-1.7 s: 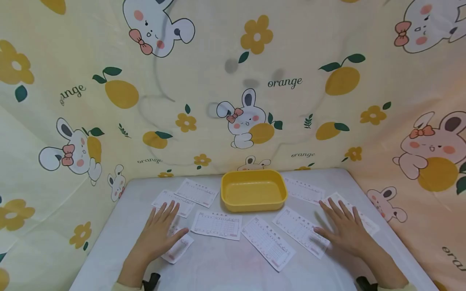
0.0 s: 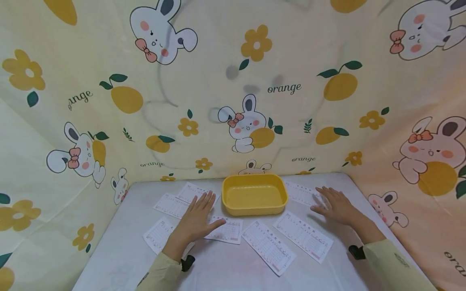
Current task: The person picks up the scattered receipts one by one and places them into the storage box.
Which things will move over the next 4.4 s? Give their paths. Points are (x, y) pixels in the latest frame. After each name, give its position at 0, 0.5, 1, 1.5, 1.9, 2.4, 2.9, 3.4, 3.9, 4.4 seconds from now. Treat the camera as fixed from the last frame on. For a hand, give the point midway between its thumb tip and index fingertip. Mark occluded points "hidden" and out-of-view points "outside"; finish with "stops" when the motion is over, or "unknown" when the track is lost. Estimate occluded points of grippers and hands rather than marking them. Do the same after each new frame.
left hand: (224, 207) (229, 203) (235, 199) (239, 196) stops
right hand: (318, 198) (317, 197) (319, 197) (321, 199) (321, 200) (322, 201) (321, 201) (320, 199) (322, 188) (330, 183)

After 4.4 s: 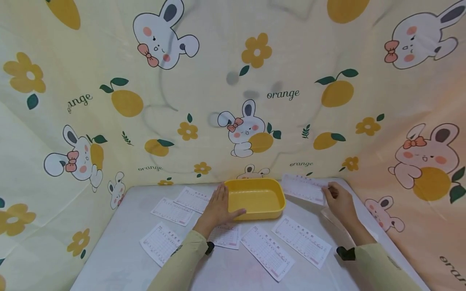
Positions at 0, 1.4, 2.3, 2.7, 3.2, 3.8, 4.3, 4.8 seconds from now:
white paper receipt: (304, 190) (280, 188) (264, 193) (259, 195) (257, 196) (255, 198) (252, 204) (252, 204)
right hand: (327, 188) (305, 185) (287, 187) (281, 188) (278, 191) (276, 190) (278, 189) (291, 192)

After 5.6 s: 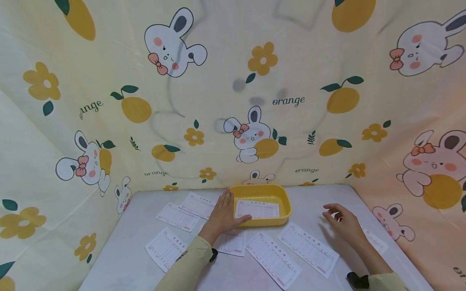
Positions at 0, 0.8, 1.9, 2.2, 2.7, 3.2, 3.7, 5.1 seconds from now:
white paper receipt: (358, 233) (358, 233) (358, 233) (358, 233) (356, 233) (354, 231) (348, 230) (323, 207)
right hand: (327, 211) (354, 220) (370, 237) (371, 240) (373, 242) (368, 240) (363, 234) (345, 205)

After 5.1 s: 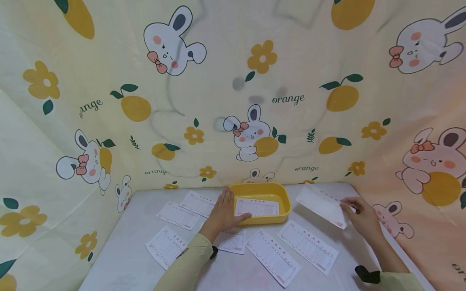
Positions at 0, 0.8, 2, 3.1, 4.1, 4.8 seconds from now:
white paper receipt: (323, 205) (298, 201) (272, 197) (259, 203) (259, 208) (259, 208)
right hand: (345, 203) (319, 195) (290, 189) (276, 193) (275, 195) (280, 195)

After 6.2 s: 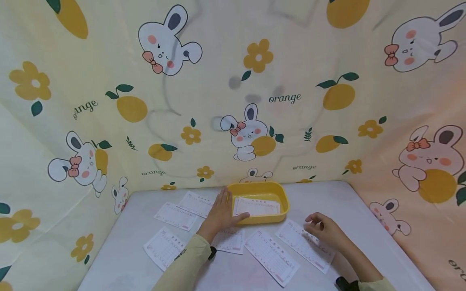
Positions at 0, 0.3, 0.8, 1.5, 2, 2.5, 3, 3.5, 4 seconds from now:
white paper receipt: (306, 245) (306, 245) (306, 245) (306, 244) (306, 243) (305, 241) (306, 238) (304, 228) (298, 219)
right hand: (309, 224) (314, 230) (317, 239) (320, 247) (321, 247) (323, 240) (326, 232) (325, 226) (318, 219)

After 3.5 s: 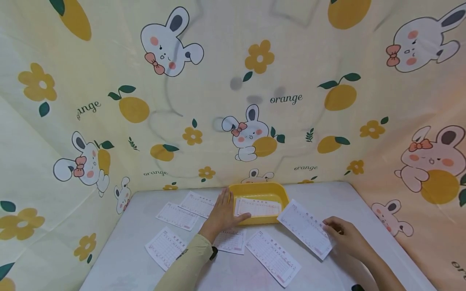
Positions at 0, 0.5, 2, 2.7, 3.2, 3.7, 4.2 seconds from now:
white paper receipt: (306, 229) (299, 220) (275, 199) (267, 190) (265, 195) (263, 199) (263, 202)
right hand: (326, 226) (319, 219) (294, 196) (287, 186) (282, 191) (278, 194) (276, 198)

